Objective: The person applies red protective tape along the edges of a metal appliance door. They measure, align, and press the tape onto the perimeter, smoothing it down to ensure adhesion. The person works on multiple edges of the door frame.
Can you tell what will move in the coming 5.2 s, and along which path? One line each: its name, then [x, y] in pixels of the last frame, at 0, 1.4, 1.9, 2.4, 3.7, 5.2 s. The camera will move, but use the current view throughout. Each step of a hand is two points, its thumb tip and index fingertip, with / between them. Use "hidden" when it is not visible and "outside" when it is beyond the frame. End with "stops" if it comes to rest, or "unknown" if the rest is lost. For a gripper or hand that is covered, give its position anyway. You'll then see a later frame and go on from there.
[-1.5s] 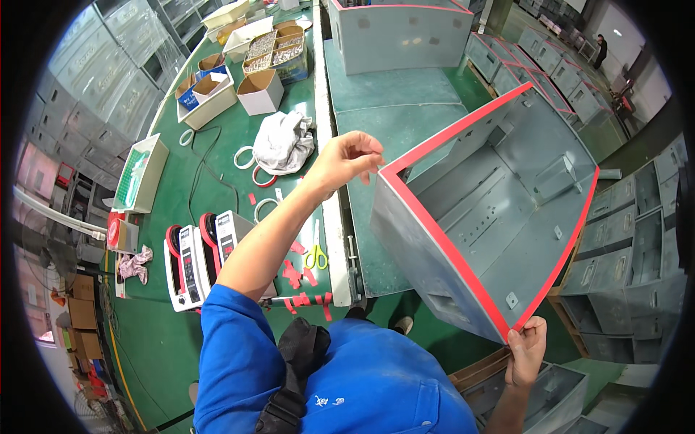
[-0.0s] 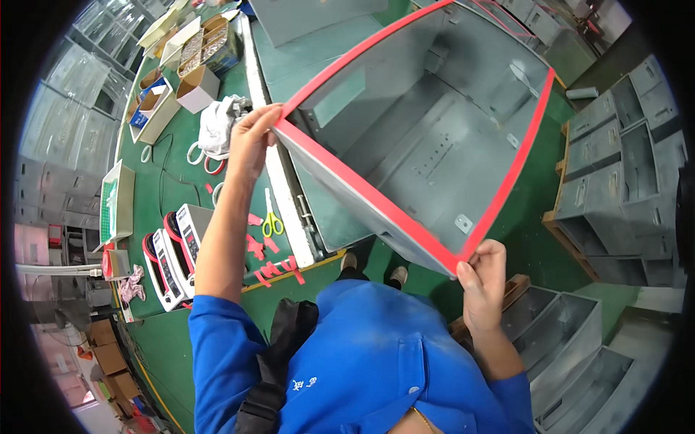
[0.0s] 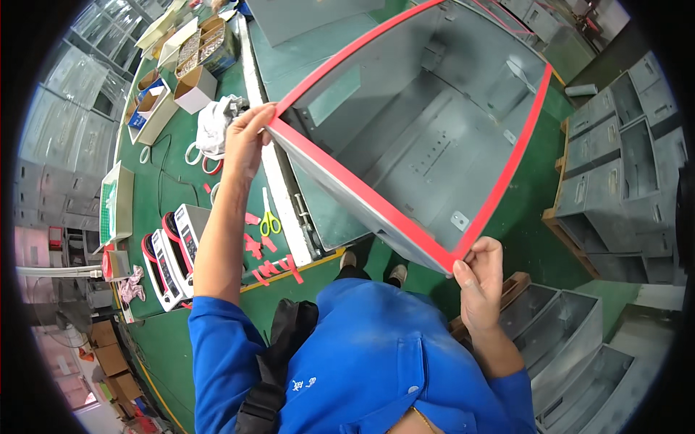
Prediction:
gray metal cabinet shell: [418, 143] [425, 116] [424, 119] [428, 119] [417, 110] [356, 96]
red tape strip: [358, 190] [364, 196] [365, 195] [363, 192] [363, 195] [228, 99]
left hand: [270, 110]/[277, 106] [306, 209]/[297, 180] [334, 208]/[337, 173] [324, 193]/[330, 161] [459, 264]/[413, 258] [225, 309]/[234, 314]
right hand: [457, 266]/[474, 245] [310, 139]/[296, 170] [311, 134]/[299, 166] [342, 110]/[328, 135] [291, 205]/[259, 166] [415, 98]/[409, 72]

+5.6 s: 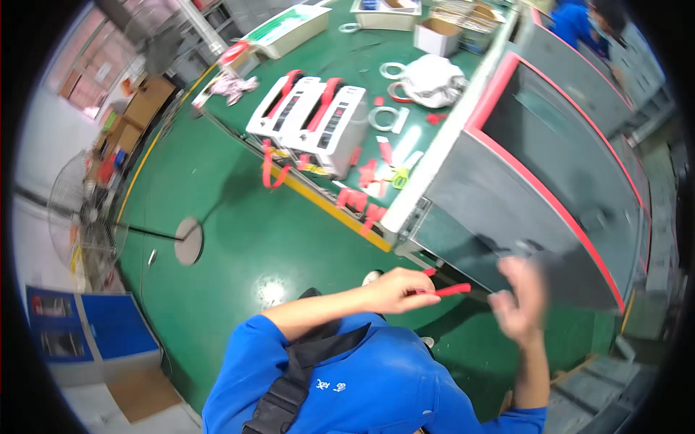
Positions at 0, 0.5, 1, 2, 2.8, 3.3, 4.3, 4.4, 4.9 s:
red tape strip: [443, 290] [550, 379] [618, 311] [636, 238] [627, 239] stops
left hand: [434, 302]/[429, 298] [525, 376]/[531, 369] [582, 309]/[589, 303] [613, 313]/[611, 315] [606, 312]/[603, 318] stops
right hand: [496, 296]/[506, 266] [575, 382]/[579, 378] [639, 314]/[641, 310] [643, 192]/[642, 190] [633, 191]/[632, 189] [634, 191]/[632, 190] [633, 189]/[628, 184] [634, 190]/[629, 187] [634, 193]/[628, 190]

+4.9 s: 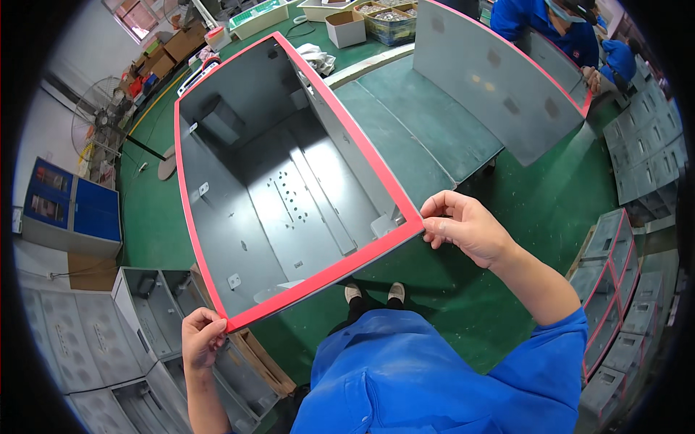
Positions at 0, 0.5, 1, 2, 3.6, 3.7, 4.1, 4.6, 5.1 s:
gray metal cabinet shell: [288, 182] [287, 182] [280, 185] [272, 194] [290, 191] [290, 192] [280, 195] [247, 200] [238, 207]
red tape strip: [328, 276] [330, 279] [323, 280] [289, 298] [329, 278] [328, 279] [329, 282] [311, 292] [314, 292]
left hand: [222, 322]/[216, 324] [222, 323]/[216, 325] [228, 318]/[225, 326] [234, 319]/[235, 319] [232, 317]/[226, 307] [232, 318]/[227, 309] [236, 324]/[234, 319] [218, 318]/[221, 314] [303, 265]/[331, 259]
right hand: [427, 222]/[421, 215] [425, 219]/[422, 217] [427, 213]/[426, 210] [433, 200]/[434, 193] [424, 209]/[425, 207] [423, 210]/[424, 208] [428, 211]/[427, 210] [454, 206]/[446, 203] [454, 232]/[452, 222]

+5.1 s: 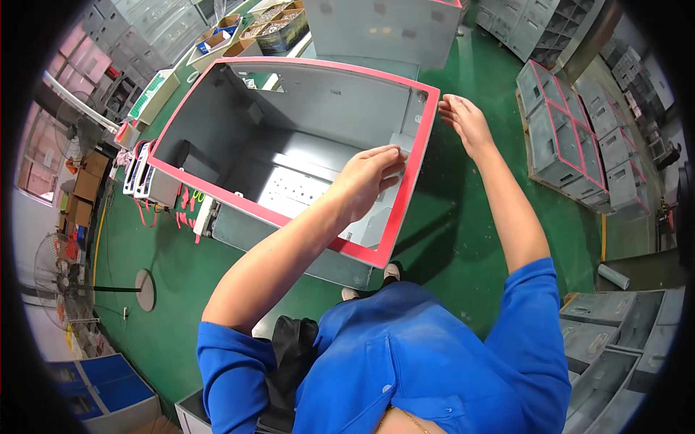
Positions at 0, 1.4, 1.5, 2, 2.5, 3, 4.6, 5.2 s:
gray metal cabinet shell: [299, 165] [309, 159] [308, 159] [303, 166] [303, 157] [308, 147] [294, 145] [299, 145]
red tape strip: [413, 176] [410, 172] [410, 172] [411, 172] [414, 169] [415, 162] [415, 173] [415, 169]
left hand: [396, 149]/[402, 149] [407, 166]/[402, 160] [397, 164]/[391, 153] [346, 232]/[344, 190] [372, 271]/[377, 236] [381, 277]/[387, 252] [378, 294]/[385, 261] [378, 290]/[384, 260]
right hand: [449, 96]/[440, 98] [432, 161]/[412, 140] [431, 165]/[411, 143] [406, 220]/[389, 205] [396, 253]/[383, 235] [447, 105]/[434, 79] [438, 96]/[435, 93] [440, 88]/[435, 93]

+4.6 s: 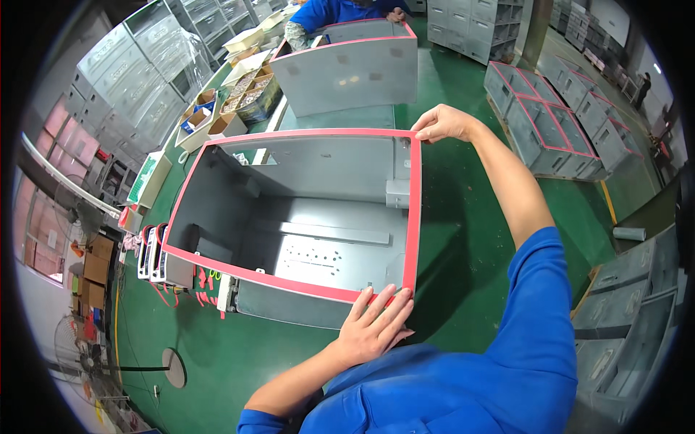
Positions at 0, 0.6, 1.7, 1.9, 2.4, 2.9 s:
gray metal cabinet shell: [302, 217] [306, 216] [266, 232] [266, 217] [237, 199] [247, 163]
red tape strip: [415, 215] [414, 211] [413, 215] [444, 213] [429, 210] [429, 210]
left hand: [409, 331]/[408, 301] [408, 328]/[407, 301] [169, 258]/[155, 244] [165, 241]/[160, 228] [168, 249]/[168, 236] [185, 206]/[190, 197]
right hand: [418, 136]/[414, 134] [417, 128]/[414, 133] [390, 260]/[424, 215] [399, 176]/[430, 146] [426, 225]/[438, 199] [445, 212]/[452, 195]

